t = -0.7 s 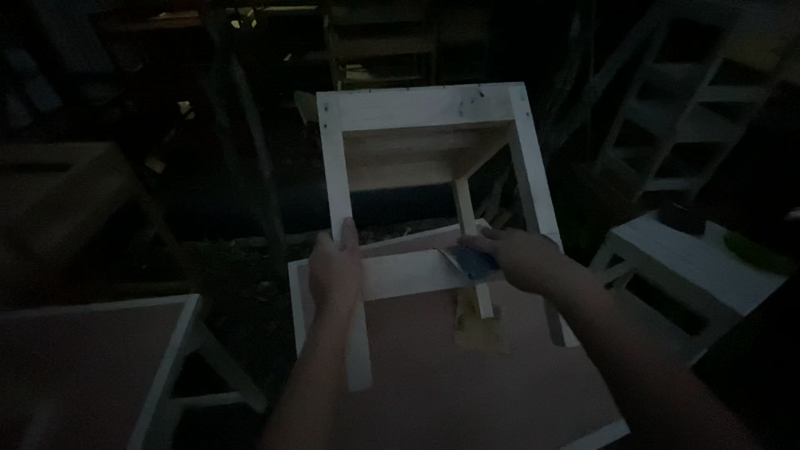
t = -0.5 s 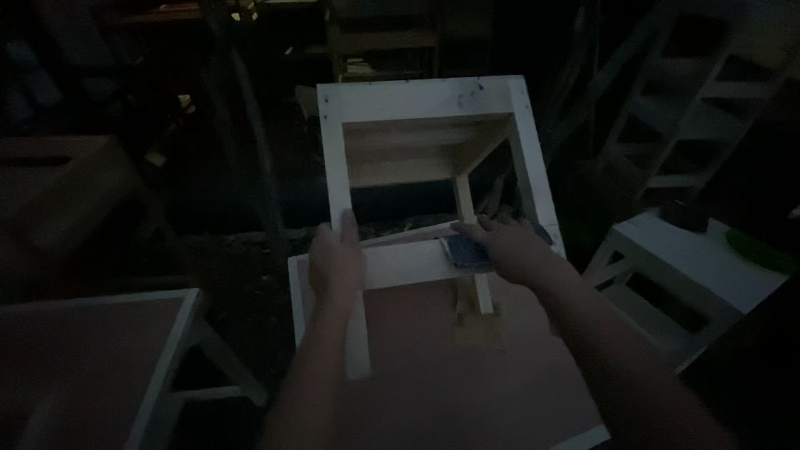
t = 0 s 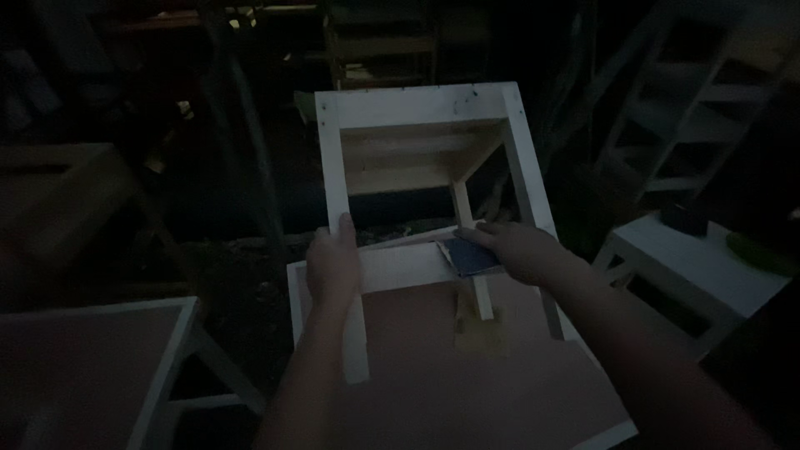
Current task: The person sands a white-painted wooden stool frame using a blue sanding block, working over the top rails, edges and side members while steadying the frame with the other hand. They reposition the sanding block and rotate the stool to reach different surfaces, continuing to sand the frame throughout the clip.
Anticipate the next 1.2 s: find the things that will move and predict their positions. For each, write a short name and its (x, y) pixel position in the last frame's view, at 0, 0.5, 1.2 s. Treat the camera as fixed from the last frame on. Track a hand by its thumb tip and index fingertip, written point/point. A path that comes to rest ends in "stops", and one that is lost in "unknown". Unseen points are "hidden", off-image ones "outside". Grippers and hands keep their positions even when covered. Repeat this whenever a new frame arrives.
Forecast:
blue sanding block: (470, 256) (467, 253) (409, 254)
right hand: (519, 263)/(462, 231) (515, 258)/(460, 231) (384, 288)/(371, 248)

